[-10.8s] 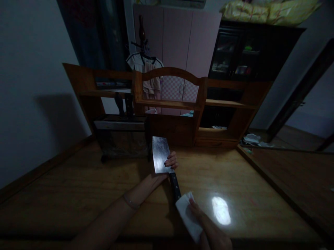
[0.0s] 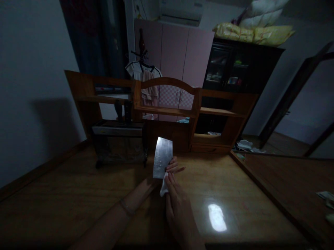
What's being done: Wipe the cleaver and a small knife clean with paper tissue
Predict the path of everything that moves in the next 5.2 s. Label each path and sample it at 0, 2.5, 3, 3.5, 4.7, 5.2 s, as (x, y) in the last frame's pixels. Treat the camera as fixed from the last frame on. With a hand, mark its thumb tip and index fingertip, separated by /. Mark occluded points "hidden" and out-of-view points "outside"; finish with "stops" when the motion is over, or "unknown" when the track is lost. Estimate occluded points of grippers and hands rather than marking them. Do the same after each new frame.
white paper tissue: (164, 185) (164, 183) (163, 178) (164, 186) (173, 210) (162, 186)
right hand: (171, 196)/(166, 176) (170, 193)/(162, 180) (171, 179)/(165, 174) (170, 200)/(162, 189) (181, 209)/(175, 212) (176, 202)/(169, 182)

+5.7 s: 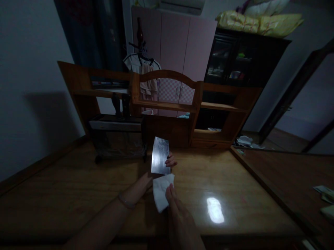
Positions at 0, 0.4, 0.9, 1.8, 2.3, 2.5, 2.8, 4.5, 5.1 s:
steel cleaver with black handle: (161, 164) (161, 164) (162, 164) (162, 164) (162, 164) (164, 164) (164, 164) (179, 165) (179, 164)
white paper tissue: (163, 192) (164, 202) (172, 197) (164, 201) (165, 209) (173, 206) (197, 203) (200, 209) (200, 210)
left hand: (166, 151)/(171, 149) (167, 151)/(170, 155) (167, 152)/(168, 157) (167, 152)/(171, 155) (166, 152)/(167, 158) (167, 152)/(168, 156) (169, 152)/(170, 156) (182, 166)/(179, 150) (183, 166)/(179, 150)
right hand: (180, 218)/(170, 188) (179, 226)/(171, 201) (186, 216)/(179, 195) (179, 223)/(169, 199) (181, 225)/(169, 209) (187, 223)/(181, 209) (211, 222)/(209, 207) (210, 222)/(210, 211) (211, 222)/(210, 212)

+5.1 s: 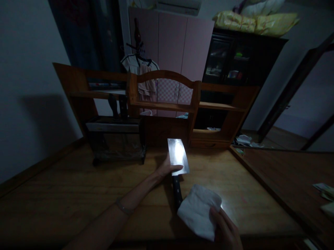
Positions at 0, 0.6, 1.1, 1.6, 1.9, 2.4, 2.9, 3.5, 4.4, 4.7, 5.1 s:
white paper tissue: (199, 211) (200, 210) (200, 209) (202, 207) (203, 205) (195, 176) (177, 179) (176, 188) (176, 191) (178, 196) (178, 201)
left hand: (182, 167)/(178, 151) (179, 166)/(178, 152) (175, 159)/(177, 156) (176, 161)/(177, 154) (177, 163)/(177, 153) (177, 161)/(177, 152) (173, 151)/(182, 155) (173, 151)/(184, 156) unknown
right hand: (211, 223)/(210, 213) (213, 213)/(210, 210) (214, 210)/(208, 206) (216, 207)/(210, 205) (220, 206)/(211, 203) (204, 194)/(198, 175) (185, 196)/(174, 178) (187, 212)/(174, 188) (187, 218)/(175, 192) (189, 223)/(175, 198) (191, 223)/(175, 205)

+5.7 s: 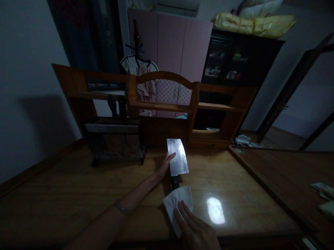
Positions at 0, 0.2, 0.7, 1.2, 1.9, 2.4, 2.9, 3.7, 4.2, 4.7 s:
steel cleaver with black handle: (178, 165) (178, 166) (178, 165) (178, 165) (177, 158) (178, 164) (178, 164) stops
white paper tissue: (178, 207) (178, 208) (178, 209) (178, 210) (183, 174) (174, 184) (173, 190) (176, 199) (179, 211) (182, 199)
left hand: (175, 154)/(176, 150) (175, 154)/(176, 150) (181, 164)/(177, 151) (181, 165)/(177, 151) (178, 157)/(177, 150) (175, 154)/(176, 152) stops
right hand: (189, 225)/(175, 211) (189, 226)/(176, 211) (187, 228)/(175, 212) (190, 229)/(175, 213) (194, 194)/(185, 175) (184, 205)/(170, 184) (188, 215)/(173, 189) (190, 224)/(174, 202) (197, 230)/(178, 214) unknown

